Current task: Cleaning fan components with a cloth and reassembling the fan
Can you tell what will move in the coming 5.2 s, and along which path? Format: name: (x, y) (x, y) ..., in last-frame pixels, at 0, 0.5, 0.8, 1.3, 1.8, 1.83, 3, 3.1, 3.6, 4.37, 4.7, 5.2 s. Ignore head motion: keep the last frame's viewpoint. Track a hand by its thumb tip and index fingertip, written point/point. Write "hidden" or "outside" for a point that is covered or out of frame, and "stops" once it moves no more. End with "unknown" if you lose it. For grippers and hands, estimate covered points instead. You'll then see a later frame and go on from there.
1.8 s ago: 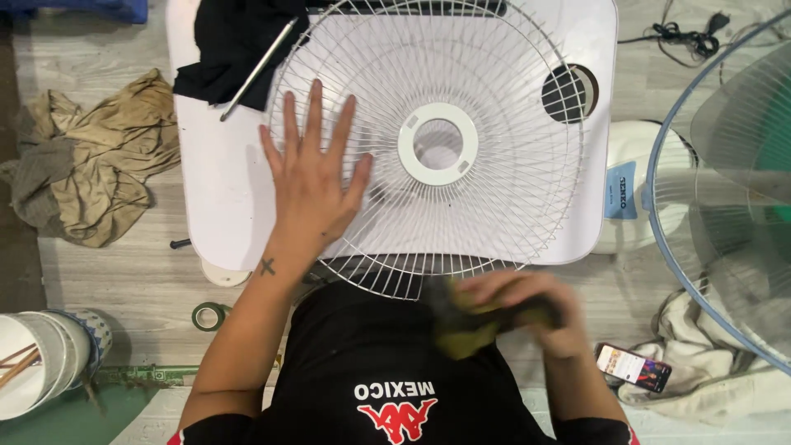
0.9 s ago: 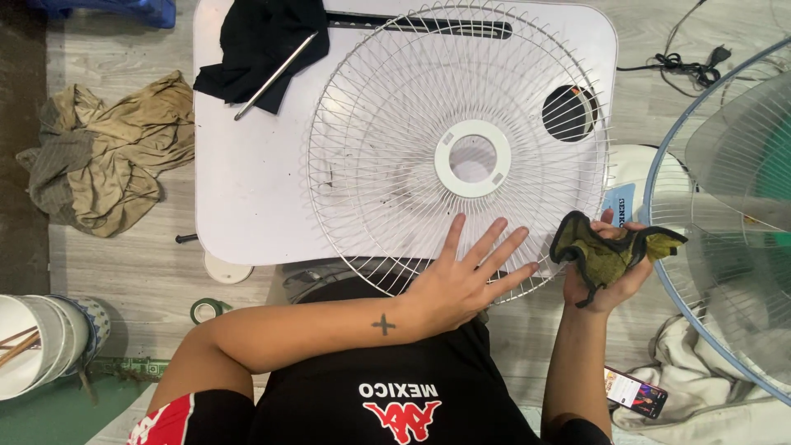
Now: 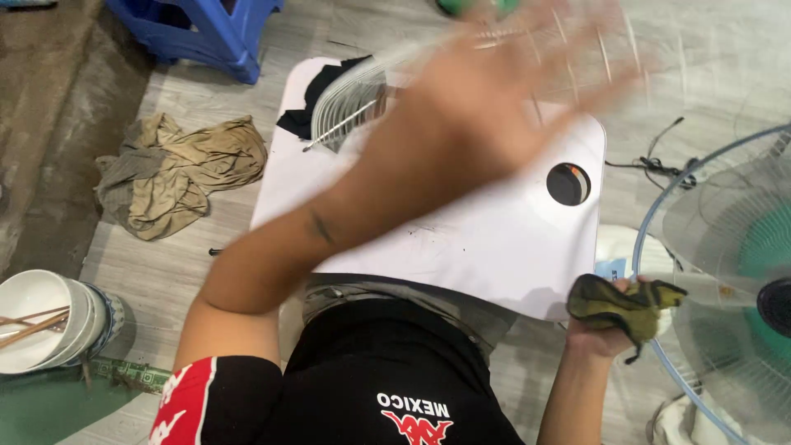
white wire fan grille: (494, 68) (97, 151) (109, 163) (199, 176) stops
olive cloth with black trim: (620, 307) (559, 284) (550, 277) (550, 276) (548, 277) (547, 278) (544, 277) (544, 278) (527, 261) (531, 223) (494, 189) (500, 218)
round white plastic disc: (249, 282) (249, 282) (249, 282) (249, 282) (245, 269) (243, 269) (254, 179) stops
small black bolt: (214, 252) (214, 252) (214, 252) (214, 252) (214, 252) (214, 252) (145, 371) (163, 363) (99, 303) (314, 181) (313, 180) (269, 286)
left hand: (533, 59)/(642, 68) outside (81, 260)/(56, 263) (152, 240)/(126, 266) (269, 275)/(247, 275) (270, 278)/(248, 276) (176, 358)/(162, 363) (171, 355)/(161, 361) (79, 301)/(107, 298) (318, 182)/(316, 184) (317, 178)/(317, 182) (280, 299)/(293, 297)
right hand: (656, 309)/(644, 282) (582, 271)/(572, 267) (570, 261)/(568, 257) (573, 264)/(563, 253) (572, 263)/(563, 253) (571, 264)/(563, 253) (567, 264)/(559, 252) (566, 263)/(557, 252) (544, 248)/(573, 227) (507, 245)/(518, 208) (453, 196)/(487, 163) (465, 240)/(480, 201)

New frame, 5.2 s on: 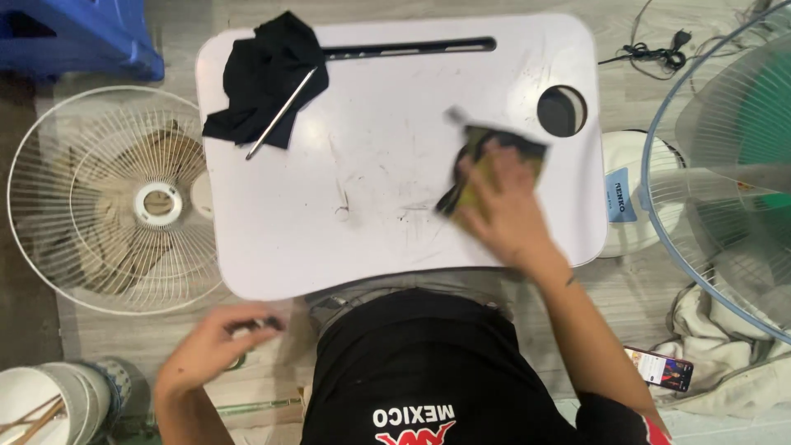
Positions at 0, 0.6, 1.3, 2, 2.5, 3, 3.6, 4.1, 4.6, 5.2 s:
olive cloth with black trim: (492, 173) (358, 171) (331, 232) (322, 213) (299, 230) (327, 216) (251, 246) (307, 268) (380, 232) (375, 228)
small black bolt: (257, 325) (277, 320) (288, 317) stops
left hand: (275, 334)/(289, 326) (276, 317)/(276, 309) (275, 277)/(288, 271) (345, 215)/(315, 178) (327, 233)/(278, 197) (376, 210)/(338, 167) (276, 239)/(242, 200) (344, 279)/(336, 241) (443, 255)/(427, 209) (435, 245)/(408, 192)
right hand: (458, 209)/(464, 158) (317, 213)/(318, 156) (325, 248)/(296, 228) (617, 207)/(613, 239) (607, 219)/(607, 214) (611, 191)/(588, 176) (577, 193)/(593, 161) stops

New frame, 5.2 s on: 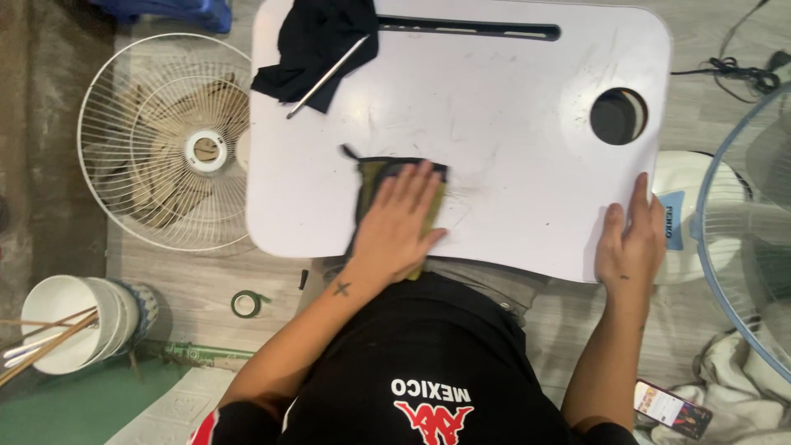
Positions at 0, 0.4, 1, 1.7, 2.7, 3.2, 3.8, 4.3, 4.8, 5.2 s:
olive cloth with black trim: (398, 204) (302, 181) (312, 177) (311, 169) (311, 169) (307, 156) (289, 168) (289, 180) stops
white and blue table fan: (732, 222) (732, 222) (774, 233) (769, 221) (779, 211) outside outside (661, 34) (595, 28) (602, 47)
left hand: (455, 232)/(438, 175) (350, 179)/(311, 132) (351, 172)/(319, 130) (424, 155)/(418, 128) (511, 136)/(532, 124) (343, 158)/(331, 130) (343, 163)/(326, 118) (347, 170)/(335, 132) stops
right hand: (617, 208)/(645, 175) (647, 218)/(646, 189) (742, 199)/outside (713, 188)/(780, 228) (741, 178)/outside outside outside (591, 1)/outside (514, 32)/outside (519, 77)/(614, 15)

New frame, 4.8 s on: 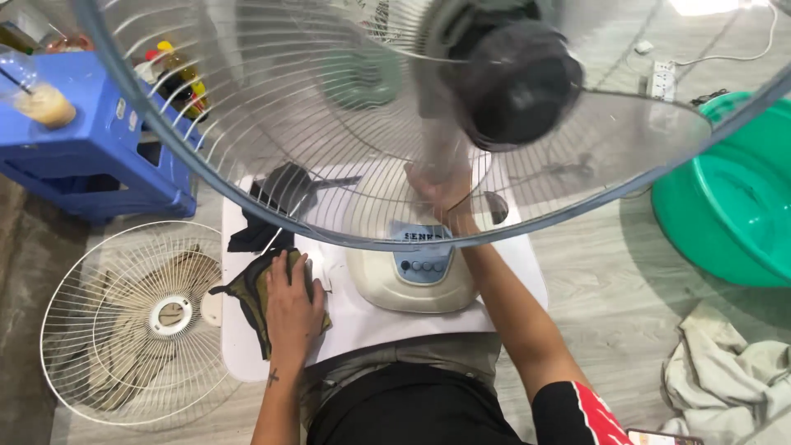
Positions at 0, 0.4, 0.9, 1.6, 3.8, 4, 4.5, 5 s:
olive cloth with black trim: (274, 297) (273, 297) (285, 301) (301, 303) stops
white and blue table fan: (439, 155) (442, 161) (457, 197) stops
black blade locking knob: (519, 101) (519, 101) (519, 101) (513, 113) (522, 128) (534, 124) (537, 123) (533, 132)
translucent grey fan blade: (513, 77) (513, 77) (513, 77) (513, 77) (534, 105) (523, 100) (530, 104) (530, 104)
left hand: (316, 282)/(304, 255) (313, 282)/(304, 256) (326, 299)/(325, 273) (361, 127)/(405, 41) (437, 33)/(485, 77) (394, 122)/(425, 91) (475, 352)/(506, 332) (474, 364)/(500, 351)
right hand: (405, 167)/(441, 131) (415, 188)/(450, 148) (439, 279)/(439, 275) (495, 140)/(518, 101) (532, 149)/(519, 121) (532, 152)/(527, 113) (528, 143)/(536, 110) (489, 169)/(576, 136)

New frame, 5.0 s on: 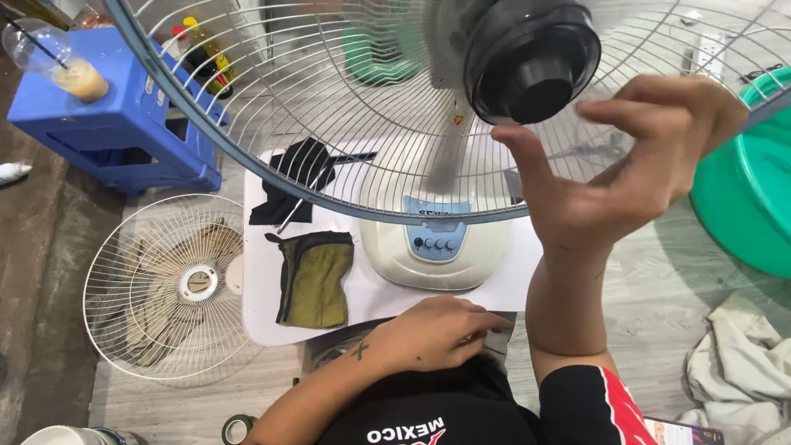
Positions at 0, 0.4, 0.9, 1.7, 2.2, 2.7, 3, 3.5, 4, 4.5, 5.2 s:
white and blue table fan: (447, 148) (447, 148) (447, 148) (447, 148) (447, 148) (447, 148) (447, 148) (447, 148) (447, 148) (441, 131) (477, 113)
black blade locking knob: (541, 89) (552, 92) (547, 93) (541, 100) (537, 110) (571, 228) (475, 243) (368, 288) (305, 268) (315, 275) (320, 274)
translucent grey fan blade: (529, 56) (529, 56) (529, 56) (527, 64) (529, 68) (441, 133) stops
left hand: (481, 338)/(509, 327) (474, 305)/(504, 295) (419, 132)/(419, 63) (472, 162)/(447, 111) (476, 162)/(450, 112) (467, 176)/(446, 125) (439, 276)/(451, 245) (382, 309)/(363, 272) (328, 281)/(292, 248) (340, 285)/(309, 255) (338, 284)/(316, 254)
right hand: (494, 129)/(588, 94) (485, 115)/(579, 69) (501, 118)/(570, 63) (515, 140)/(561, 135) (485, 137)/(588, 104) (544, 190)/(553, 197) (456, 242)/(464, 229) (357, 316)/(349, 267) (442, 207)/(479, 164) (424, 146)/(474, 108) (441, 125)/(502, 90)

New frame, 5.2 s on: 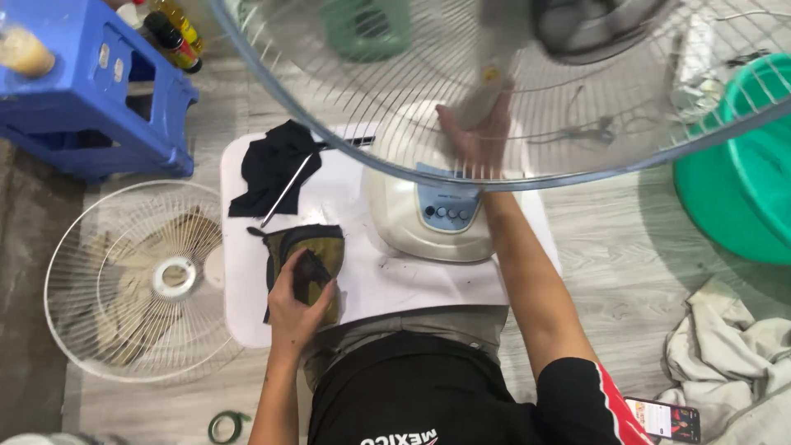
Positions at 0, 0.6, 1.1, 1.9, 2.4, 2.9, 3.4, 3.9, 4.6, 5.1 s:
white and blue table fan: (484, 99) (445, 142) stops
black blade locking knob: (310, 272) (308, 266) (307, 264) (319, 249) (312, 254) (313, 276) (316, 268) (318, 267) (324, 268) (334, 251)
left hand: (330, 282)/(305, 250) (314, 283)/(283, 238) (284, 276)/(279, 271) (319, 262)/(311, 247) (308, 259)/(309, 237) (271, 258)/(312, 268) (284, 254)/(322, 254) (297, 251)/(328, 246) (287, 251)/(294, 252) (271, 263)/(277, 257)
right hand: (439, 109)/(507, 72) (449, 222)/(476, 197) (311, 278)/(300, 254) (327, 260)/(321, 237) (327, 263)/(311, 255) (329, 263)/(321, 254) (322, 280)/(307, 266) (327, 283)/(320, 258) (330, 274)/(320, 253) (345, 256)/(340, 234)

